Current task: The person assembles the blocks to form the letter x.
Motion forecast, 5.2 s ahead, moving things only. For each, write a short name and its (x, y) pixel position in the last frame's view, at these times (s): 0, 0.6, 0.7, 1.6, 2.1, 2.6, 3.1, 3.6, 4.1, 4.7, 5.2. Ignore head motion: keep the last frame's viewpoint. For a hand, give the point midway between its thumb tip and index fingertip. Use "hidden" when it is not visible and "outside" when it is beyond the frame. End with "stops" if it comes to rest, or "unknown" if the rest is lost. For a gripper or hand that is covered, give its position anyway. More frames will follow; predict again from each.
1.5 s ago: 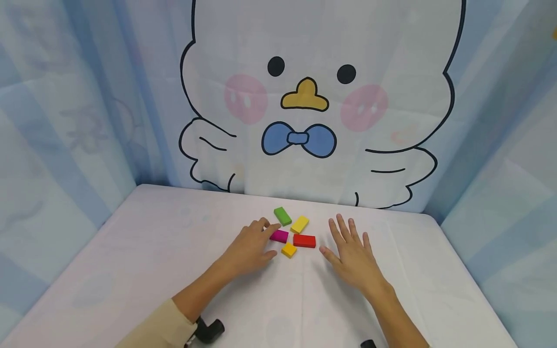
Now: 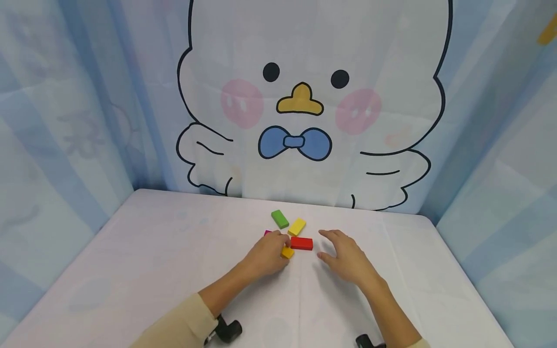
small orange-yellow square block: (287, 252) (287, 253) (287, 253) (284, 259) (285, 266) (290, 268) stops
left hand: (292, 255) (292, 255) (291, 254) (289, 261) (291, 269) (295, 271) (297, 272) (288, 273) (285, 284) (285, 289) (286, 291)
right hand: (320, 243) (318, 241) (317, 241) (310, 242) (308, 241) (307, 242) stops

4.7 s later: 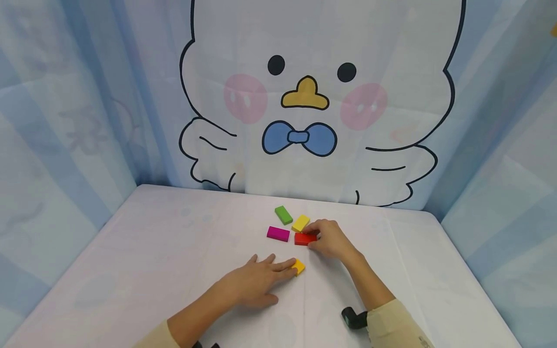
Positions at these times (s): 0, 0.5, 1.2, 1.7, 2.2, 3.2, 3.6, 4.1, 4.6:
red rectangular block: (305, 240) (305, 240) (305, 240) (310, 245) (315, 250) (322, 274) (320, 277) stops
right hand: (307, 238) (307, 238) (307, 239) (313, 243) (318, 248) (325, 272) (321, 275) stops

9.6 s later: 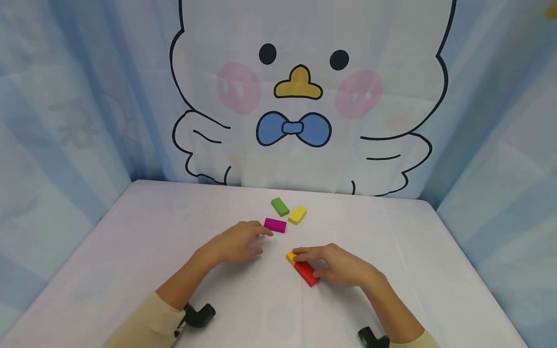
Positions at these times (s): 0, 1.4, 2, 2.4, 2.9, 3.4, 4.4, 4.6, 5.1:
magenta rectangular block: (275, 225) (276, 225) (277, 226) (277, 229) (274, 231) (273, 237) (270, 254) (270, 259) (271, 264)
left hand: (270, 243) (281, 228) (282, 228) (282, 230) (280, 233) (280, 237) (275, 256) (275, 260) (276, 264)

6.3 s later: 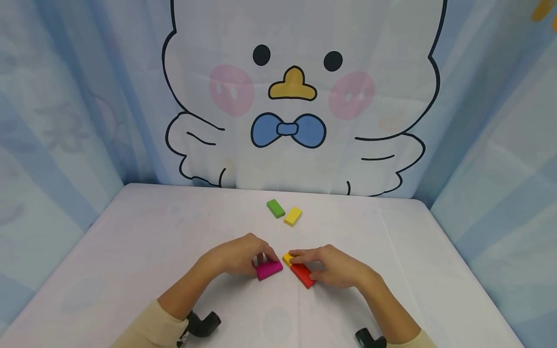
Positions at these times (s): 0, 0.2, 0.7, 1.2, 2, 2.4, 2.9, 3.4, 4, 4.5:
left hand: (271, 269) (273, 270) (277, 269) (279, 270) (279, 269) (279, 269) (278, 269) (275, 266) (278, 260) (284, 265)

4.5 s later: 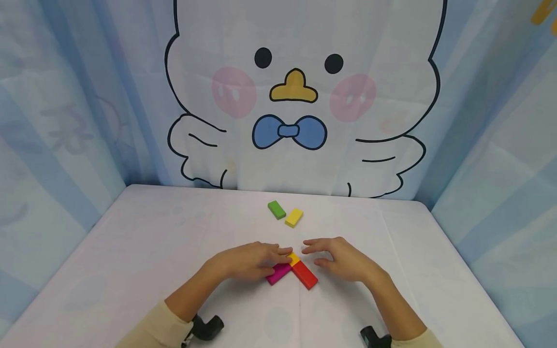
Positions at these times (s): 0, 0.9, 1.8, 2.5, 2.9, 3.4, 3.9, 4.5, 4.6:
right hand: (310, 257) (310, 249) (301, 218) (296, 214) (295, 216) (295, 216) (295, 217) stops

